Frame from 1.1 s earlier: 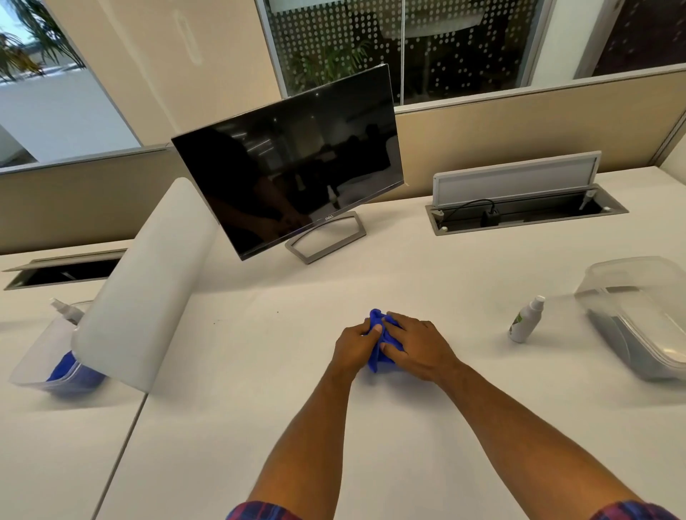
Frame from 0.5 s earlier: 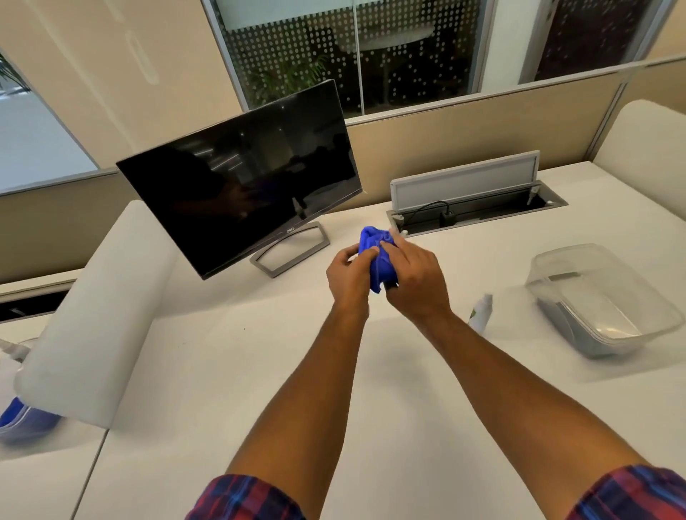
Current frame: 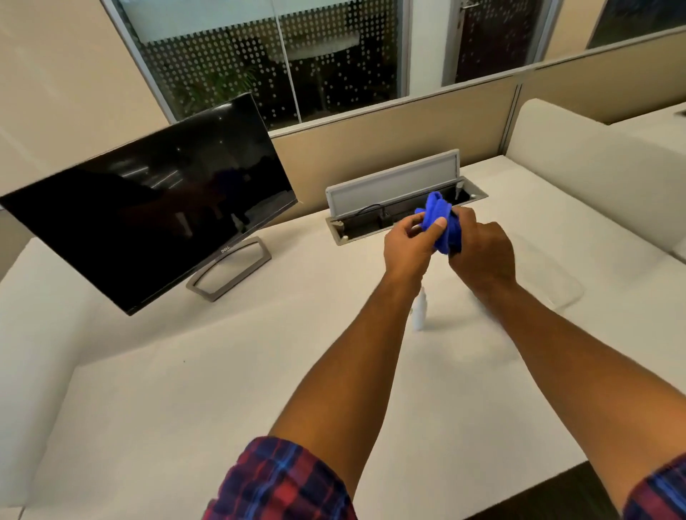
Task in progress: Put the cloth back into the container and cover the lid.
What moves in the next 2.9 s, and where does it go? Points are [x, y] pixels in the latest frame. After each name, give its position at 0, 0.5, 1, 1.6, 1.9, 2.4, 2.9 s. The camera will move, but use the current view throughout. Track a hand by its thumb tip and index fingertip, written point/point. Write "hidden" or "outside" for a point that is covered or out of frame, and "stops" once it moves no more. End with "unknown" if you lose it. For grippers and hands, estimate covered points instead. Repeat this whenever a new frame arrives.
blue cloth: [441, 222] [519, 253] [518, 272] [533, 274] stops
small white spray bottle: [419, 310] [419, 310] [419, 310] [415, 311] [412, 311] [471, 244] [477, 258]
left hand: [445, 224]/[432, 222] [509, 281]/[502, 262] [506, 313]/[501, 289] [446, 278]/[432, 251] [413, 313]/[407, 294] [476, 282]/[466, 246] [496, 329]/[498, 288]
right hand: [458, 240]/[464, 217] [540, 269]/[535, 249] [506, 291]/[510, 278] [445, 277]/[442, 265] [413, 300]/[411, 291] [473, 229]/[476, 227] [481, 246]/[485, 248]

